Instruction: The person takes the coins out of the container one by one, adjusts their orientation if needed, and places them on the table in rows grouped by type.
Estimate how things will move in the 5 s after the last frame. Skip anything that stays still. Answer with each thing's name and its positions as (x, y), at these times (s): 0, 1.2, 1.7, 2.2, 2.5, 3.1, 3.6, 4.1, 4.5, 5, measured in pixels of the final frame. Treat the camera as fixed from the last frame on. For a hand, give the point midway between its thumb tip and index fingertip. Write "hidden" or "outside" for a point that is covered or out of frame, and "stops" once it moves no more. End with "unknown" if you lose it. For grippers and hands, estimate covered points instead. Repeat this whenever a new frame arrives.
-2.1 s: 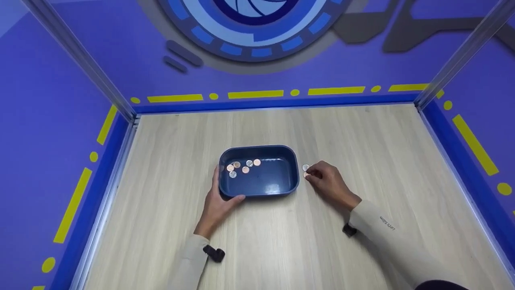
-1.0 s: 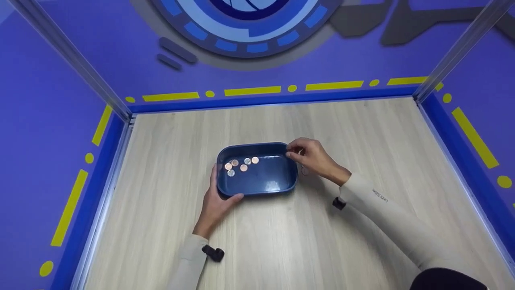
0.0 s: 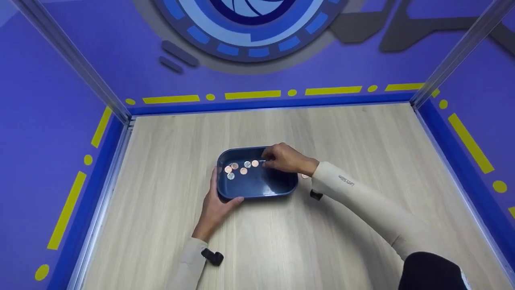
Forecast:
copper coin: (255, 164) (255, 164) hidden hidden hidden hidden (274, 167) (281, 166) (288, 166) (298, 165)
right hand: (266, 165) (259, 171) (257, 171) (261, 175) (260, 176) (271, 172) (278, 170) (283, 169) (291, 169) (303, 169)

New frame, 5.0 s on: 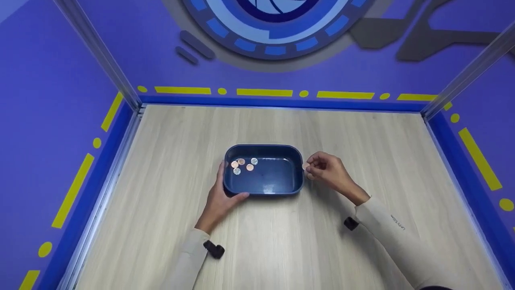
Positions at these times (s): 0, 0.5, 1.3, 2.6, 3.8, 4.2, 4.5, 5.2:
copper coin: (306, 166) (317, 177) (318, 177) hidden hidden hidden hidden hidden
silver coin: (254, 161) (254, 161) (254, 161) (254, 161) (254, 161) (254, 161) (255, 161) (260, 170)
right hand: (310, 170) (320, 180) (322, 180) (298, 161) (262, 165) (258, 167) (258, 167) (264, 173)

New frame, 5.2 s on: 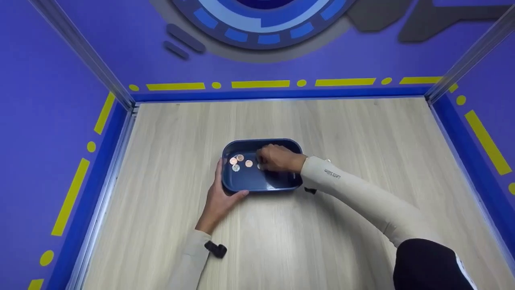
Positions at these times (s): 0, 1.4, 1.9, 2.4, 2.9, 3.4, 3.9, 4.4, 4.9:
silver coin: (260, 166) (284, 165) (300, 162) (320, 161) (334, 164) (335, 162) (336, 163) hidden hidden
right hand: (263, 168) (287, 167) (303, 164) (323, 163) (337, 166) (339, 164) (339, 165) (333, 165) (315, 157)

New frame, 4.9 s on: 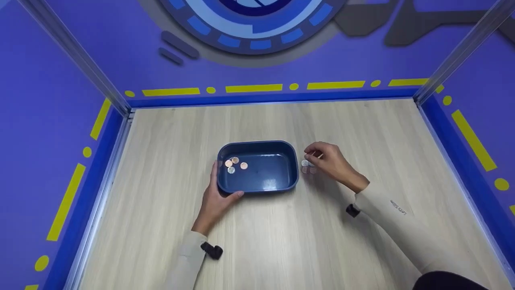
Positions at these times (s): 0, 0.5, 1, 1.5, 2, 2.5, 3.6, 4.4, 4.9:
right hand: (308, 158) (290, 157) (277, 160) (268, 165) (262, 169) (256, 166) (246, 169) stops

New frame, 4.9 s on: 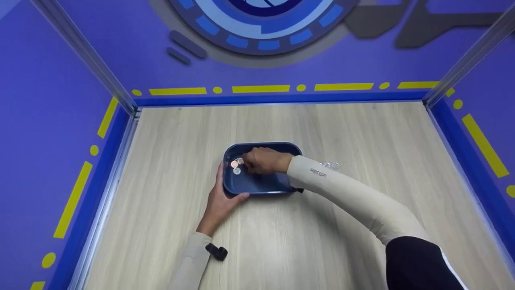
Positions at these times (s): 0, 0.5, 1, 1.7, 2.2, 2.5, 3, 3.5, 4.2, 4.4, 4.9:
copper coin: hidden (260, 169) (273, 167) (294, 161) (313, 164) (322, 168) (328, 172) stops
right hand: (253, 172) (262, 171) (275, 170) (298, 164) (318, 167) (327, 171) (331, 175) stops

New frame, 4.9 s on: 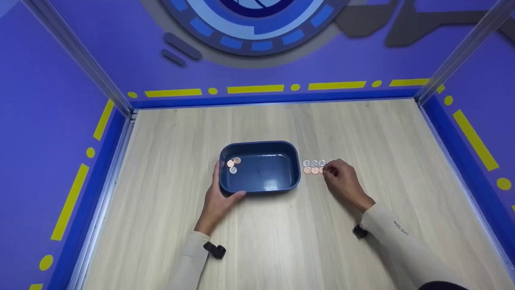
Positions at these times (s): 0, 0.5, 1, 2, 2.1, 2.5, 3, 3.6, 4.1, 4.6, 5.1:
right hand: (326, 174) (326, 170) (319, 160) (283, 155) (279, 156) (268, 162) (262, 165) (259, 160) (249, 162) (243, 164) (242, 167)

